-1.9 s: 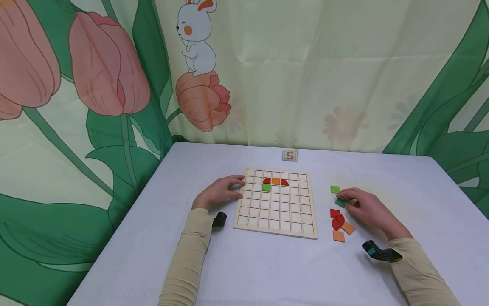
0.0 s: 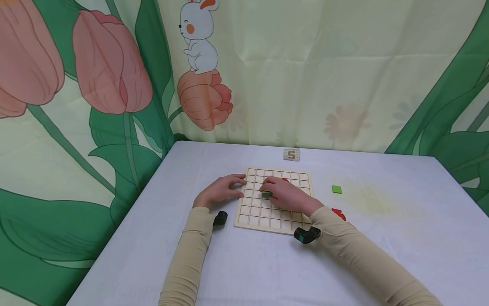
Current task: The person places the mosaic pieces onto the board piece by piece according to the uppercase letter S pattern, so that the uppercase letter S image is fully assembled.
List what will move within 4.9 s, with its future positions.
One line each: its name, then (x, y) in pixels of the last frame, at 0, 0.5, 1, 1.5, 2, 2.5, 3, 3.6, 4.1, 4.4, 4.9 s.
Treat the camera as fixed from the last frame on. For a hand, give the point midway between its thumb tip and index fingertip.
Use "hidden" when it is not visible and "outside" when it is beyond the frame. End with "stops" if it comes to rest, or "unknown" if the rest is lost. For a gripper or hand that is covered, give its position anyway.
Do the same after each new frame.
right hand: (267, 195) (268, 196) (268, 197) (268, 197) (268, 196) (270, 193) (269, 196) (293, 188) (345, 193) (353, 206) (349, 225)

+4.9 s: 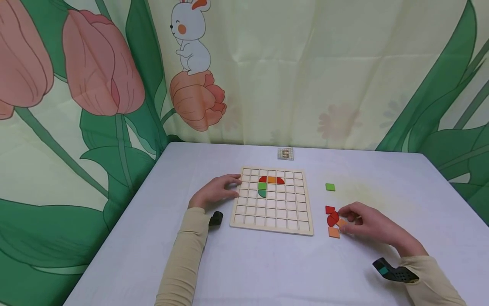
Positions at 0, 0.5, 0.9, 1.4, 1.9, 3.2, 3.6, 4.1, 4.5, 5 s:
orange square tile: (342, 224) (347, 215) (348, 213) (347, 210) (321, 200) (271, 193) stops
right hand: (342, 223) (346, 218) (348, 215) (347, 212) (322, 203) (274, 195) (272, 195) (273, 195) (295, 184) (333, 202)

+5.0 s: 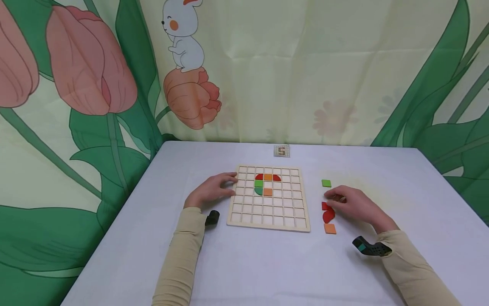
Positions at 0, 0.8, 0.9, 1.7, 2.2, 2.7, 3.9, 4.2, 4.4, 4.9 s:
red quarter-circle tile: (325, 206) (323, 200) (321, 197) (312, 191) (284, 191) (278, 192) stops
right hand: (329, 200) (323, 202) (323, 200) (312, 191) (284, 191) (279, 192) (298, 192) (333, 186) (347, 186) (335, 184)

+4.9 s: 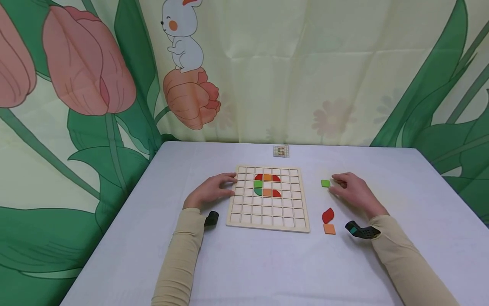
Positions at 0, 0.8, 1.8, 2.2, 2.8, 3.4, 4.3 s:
light green square tile: (325, 183) (325, 183) (324, 183) (324, 183) (301, 192) (281, 203) (277, 202)
right hand: (335, 184) (329, 184) (328, 184) (327, 186) (302, 193) (281, 205) (281, 204)

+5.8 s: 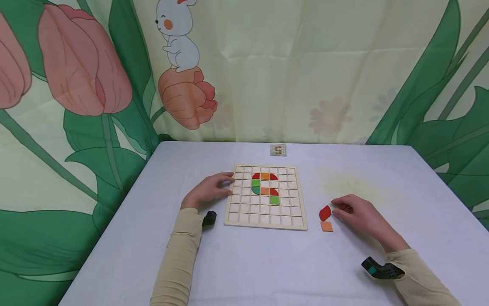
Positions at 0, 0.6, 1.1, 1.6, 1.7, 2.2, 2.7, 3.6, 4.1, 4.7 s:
red quarter-circle tile: (327, 211) (324, 210) (323, 208) (321, 207) (320, 207) (316, 204) (293, 205) (275, 207) stops
right hand: (336, 209) (328, 211) (324, 211) (322, 210) (322, 210) (317, 207) (293, 208) (276, 210) (277, 211) (283, 208)

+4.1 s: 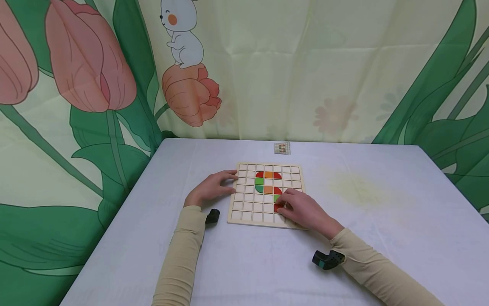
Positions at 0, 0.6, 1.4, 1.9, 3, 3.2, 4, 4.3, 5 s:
orange square tile: (331, 227) (331, 227) (331, 227) (331, 226) (332, 212) (331, 211) (306, 200) (289, 200) (269, 206)
right hand: (280, 210) (287, 207) (338, 215) (331, 226) (333, 213) (332, 212) (305, 203) (288, 204) (270, 207)

